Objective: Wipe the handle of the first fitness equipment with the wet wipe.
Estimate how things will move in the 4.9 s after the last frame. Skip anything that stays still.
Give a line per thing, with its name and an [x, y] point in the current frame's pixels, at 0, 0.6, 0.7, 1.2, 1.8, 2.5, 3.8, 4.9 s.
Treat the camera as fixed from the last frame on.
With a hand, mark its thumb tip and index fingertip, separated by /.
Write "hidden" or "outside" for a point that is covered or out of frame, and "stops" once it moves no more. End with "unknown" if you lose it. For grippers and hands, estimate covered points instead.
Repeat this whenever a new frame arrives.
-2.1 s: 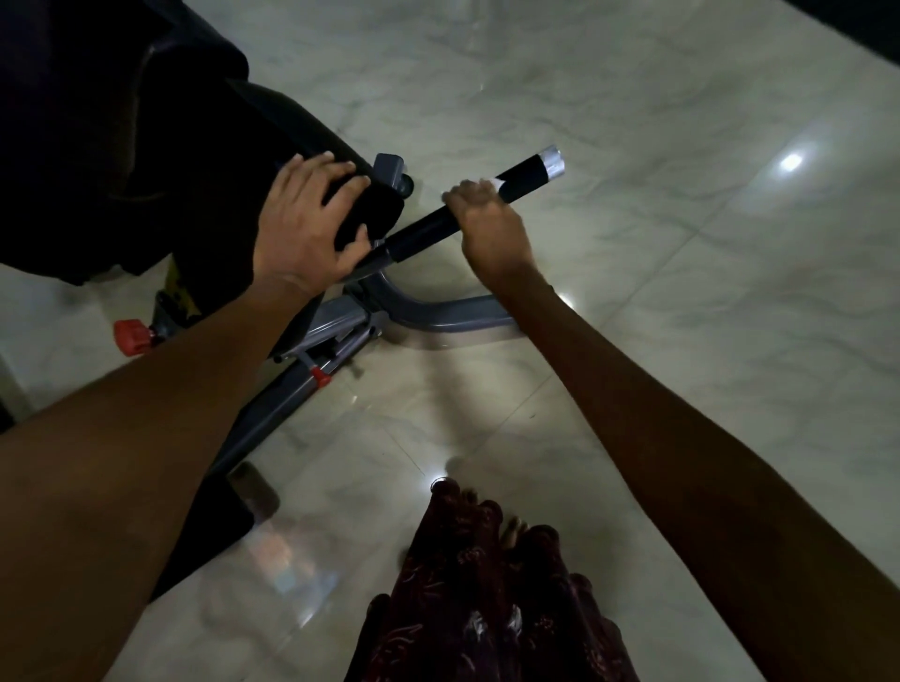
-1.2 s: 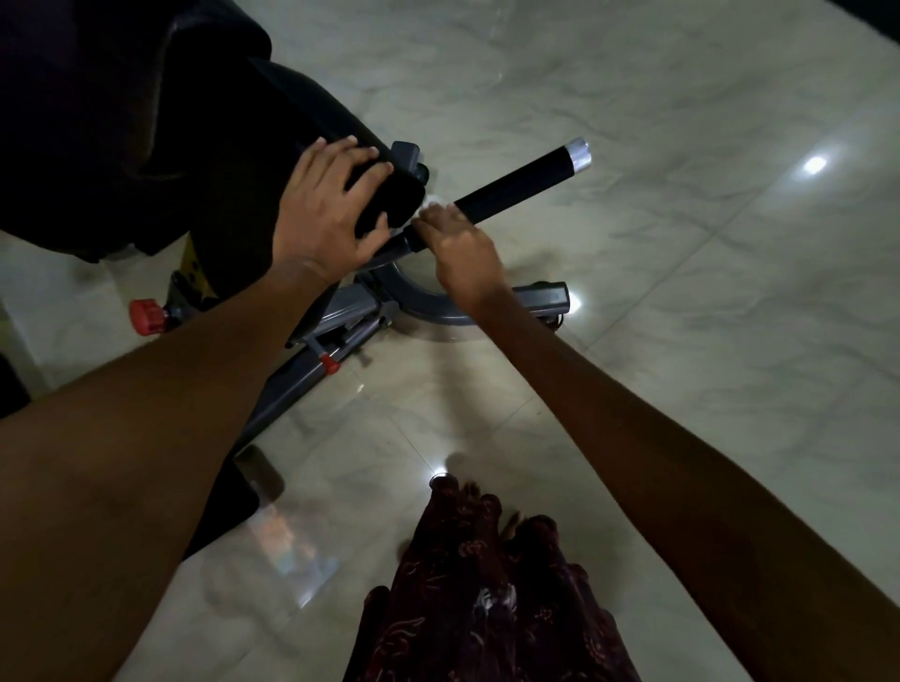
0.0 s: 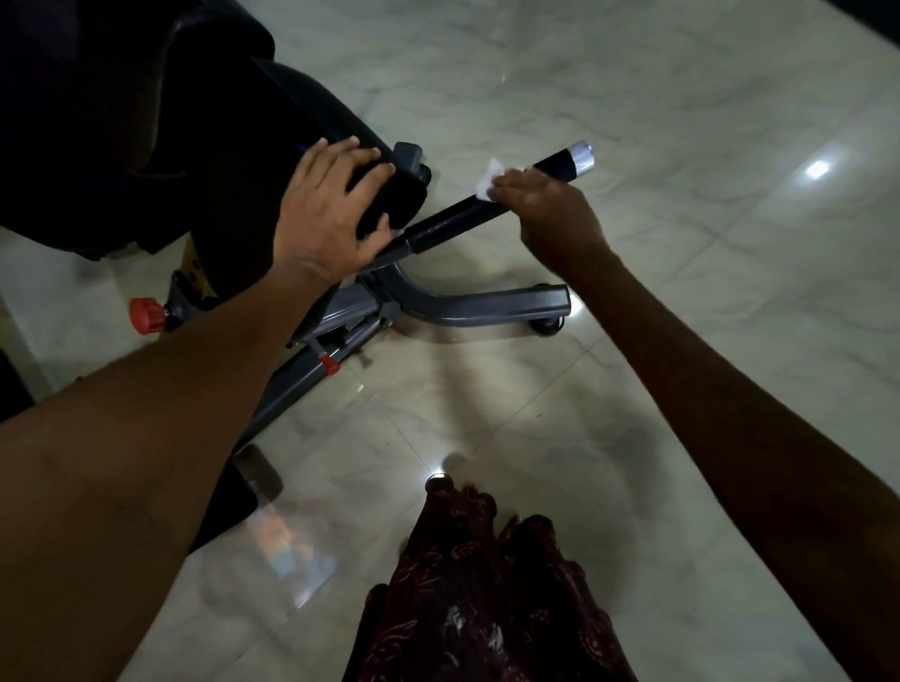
white wet wipe: [489, 179] [494, 175] [438, 207] [586, 131] [589, 139] [581, 132] [563, 193] [510, 218]
right hand: [521, 200]/[487, 187] [507, 211]/[472, 184] [469, 234]/[430, 206] [613, 170]/[587, 143] [601, 162]/[587, 136] [594, 151]/[581, 130] [552, 207]/[560, 184] [514, 226]/[517, 209]

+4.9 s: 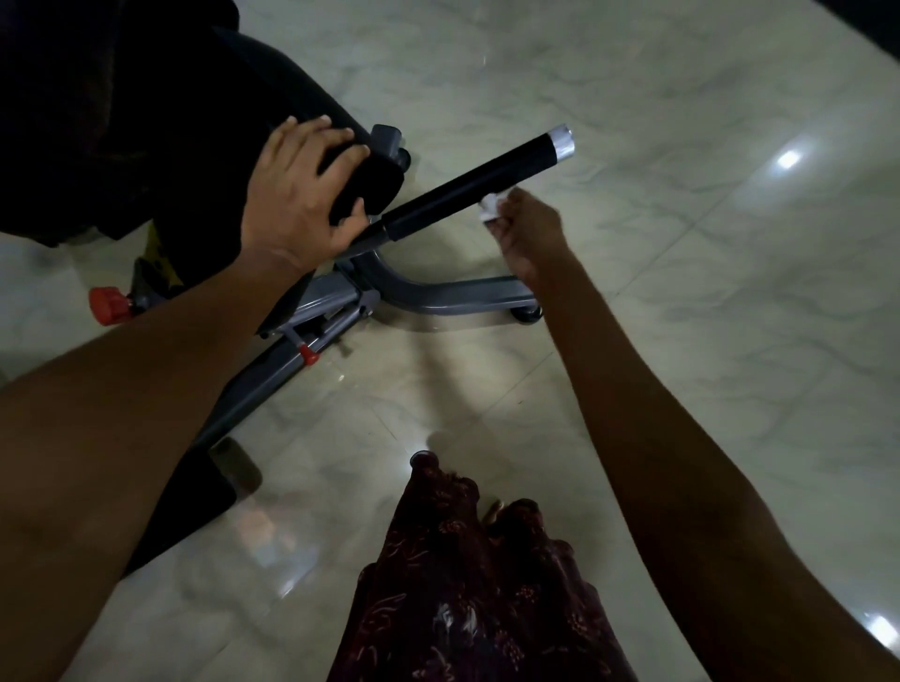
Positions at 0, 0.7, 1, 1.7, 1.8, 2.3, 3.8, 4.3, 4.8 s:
white wet wipe: [491, 205] [468, 219] [460, 227] [419, 249] [395, 257] [424, 230] [577, 147] [548, 167] [606, 96]
left hand: [355, 188]/[350, 139] [354, 187]/[350, 138] [354, 188]/[351, 139] [354, 188]/[349, 139] [353, 188]/[348, 139] [354, 189]/[349, 140] [353, 195]/[353, 146] [444, 165]/[412, 179] [605, 102]/[592, 85]
right hand: [495, 213]/[498, 195] [468, 230]/[468, 212] [453, 238]/[452, 223] [414, 264]/[405, 252] [398, 268]/[388, 261] [434, 238]/[426, 210] [585, 167]/[575, 150] [582, 174]/[567, 142] [631, 85]/[660, 15]

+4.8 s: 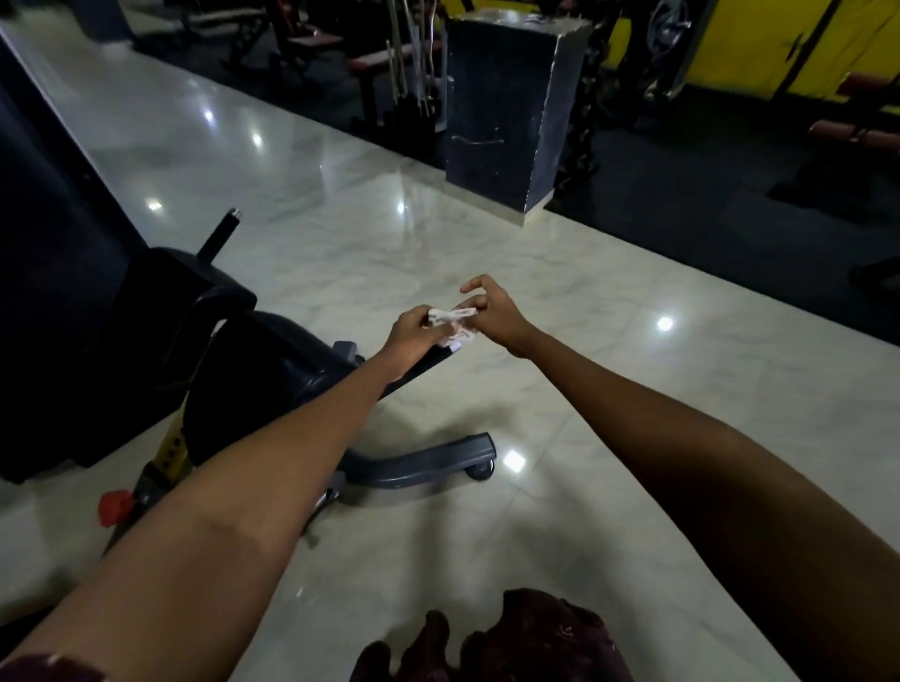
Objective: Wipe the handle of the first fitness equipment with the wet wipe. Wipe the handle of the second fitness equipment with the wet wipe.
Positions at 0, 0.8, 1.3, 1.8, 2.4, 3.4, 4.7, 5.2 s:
white wet wipe: [453, 325] [566, 243] [531, 189] [466, 154] [397, 162] [229, 212] [170, 236] [204, 227]
left hand: [453, 327]/[445, 321] [562, 233]/[563, 234] [521, 195]/[527, 184] [466, 158]/[461, 151] [394, 167]/[399, 158] [229, 212]/[218, 213] [183, 241]/[171, 242] [214, 218]/[222, 226]
right hand: [462, 320]/[465, 295] [566, 233]/[567, 224] [533, 186]/[536, 174] [470, 153]/[460, 146] [402, 166]/[393, 157] [226, 202]/[222, 210] [162, 235]/[163, 226] [201, 226]/[202, 238]

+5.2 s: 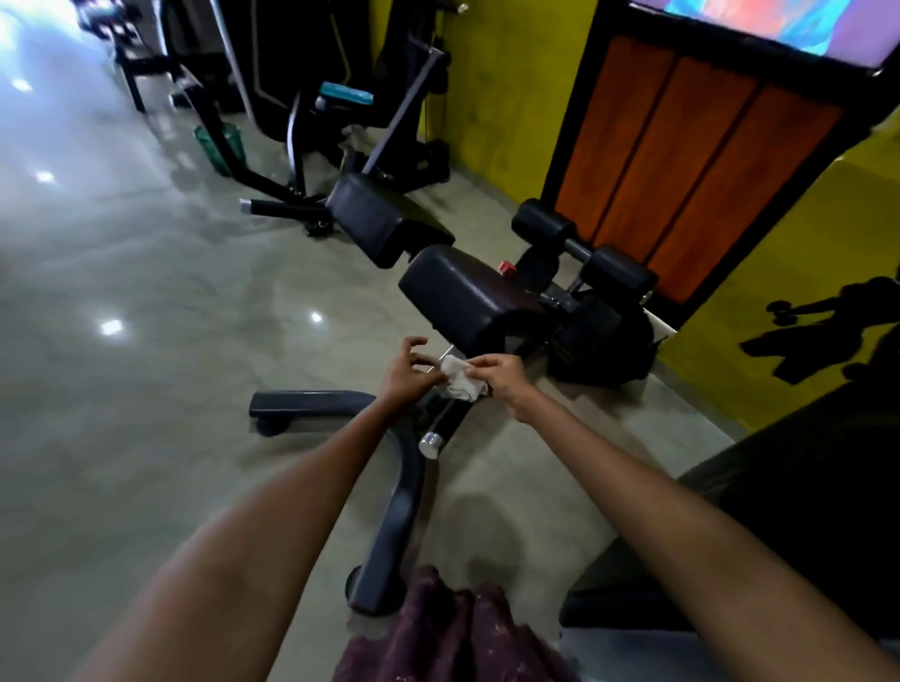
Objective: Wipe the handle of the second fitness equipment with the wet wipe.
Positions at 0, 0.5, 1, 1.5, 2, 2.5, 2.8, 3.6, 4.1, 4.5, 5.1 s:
white wet wipe: [460, 378] [485, 423] [456, 411] [448, 432] [428, 447] [424, 443] [428, 445] [456, 394] [460, 388] [471, 379] [469, 384]
left hand: [444, 379]/[428, 347] [450, 461]/[426, 430] [444, 451]/[425, 427] [434, 469]/[429, 429] [417, 482]/[423, 437] [413, 484]/[398, 439] [420, 476]/[407, 441] [461, 472]/[417, 421] [458, 470]/[416, 421] [460, 462]/[443, 411] [462, 433]/[452, 407]
right hand: [464, 377]/[464, 371] [497, 419]/[494, 414] [457, 412]/[462, 417] [454, 427]/[451, 418] [441, 442]/[434, 431] [429, 436]/[423, 434] [438, 440]/[431, 433] [461, 392]/[461, 388] [460, 394]/[457, 391] [473, 388]/[469, 380] [475, 380]/[474, 375]

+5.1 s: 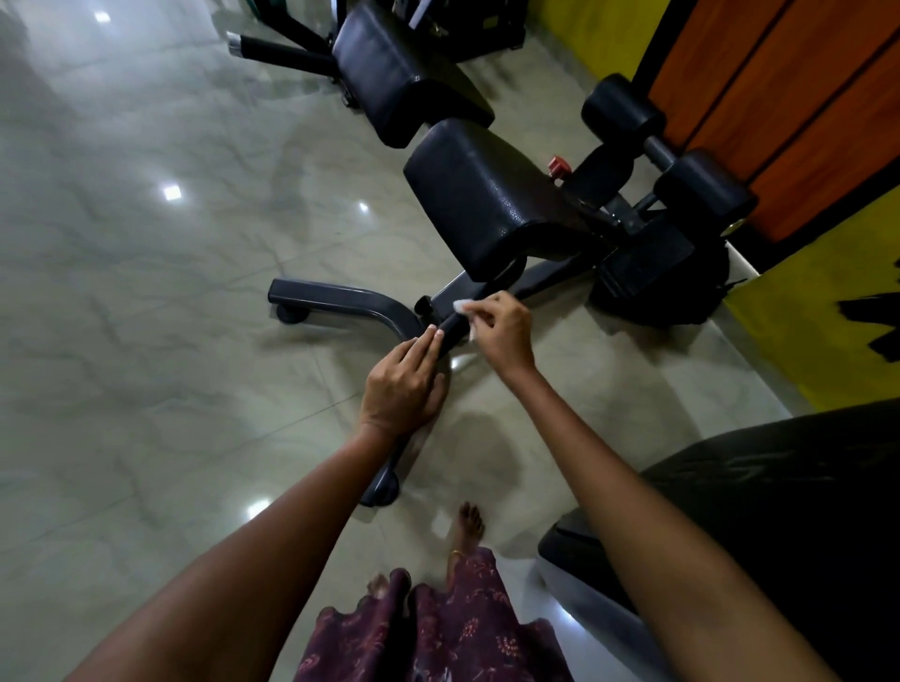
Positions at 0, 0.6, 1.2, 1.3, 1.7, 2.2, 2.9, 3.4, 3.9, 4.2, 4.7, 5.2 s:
white wet wipe: [464, 309] [498, 301] [489, 324] [488, 320] [493, 304] [492, 295] [469, 321] [477, 325] [490, 322] [483, 324] [466, 293] [448, 318]
right hand: [473, 305]/[472, 299] [511, 285]/[505, 281] [494, 321]/[491, 317] [493, 313]/[491, 307] [494, 290]/[498, 287] [492, 290]/[494, 288] [468, 325]/[471, 315] [483, 321]/[486, 312] [487, 324]/[497, 310] [484, 327]/[488, 319] [465, 317]/[467, 307] [462, 345]/[458, 326]

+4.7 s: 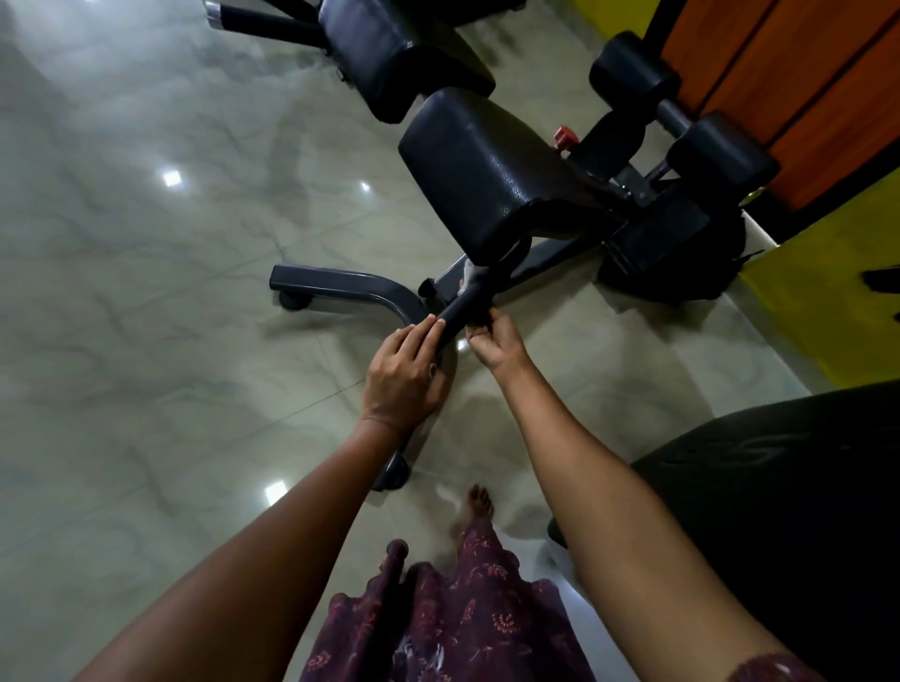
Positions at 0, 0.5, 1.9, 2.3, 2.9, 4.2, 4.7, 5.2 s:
white wet wipe: [468, 278] [450, 304] [464, 341] [451, 309] [463, 352] [385, 367] [399, 363] [395, 358]
left hand: [436, 362]/[434, 323] [437, 359]/[434, 322] [412, 401]/[420, 347] [397, 413]/[409, 362] [375, 365]/[404, 352] [422, 333]/[458, 309] [437, 309]/[468, 309] [412, 297]/[466, 308]
right hand: [468, 303]/[469, 293] [465, 332]/[460, 313] [461, 353]/[462, 340] [452, 325]/[447, 314] [462, 355]/[467, 358] [391, 381]/[373, 380] [392, 373]/[390, 373] [378, 371]/[393, 368]

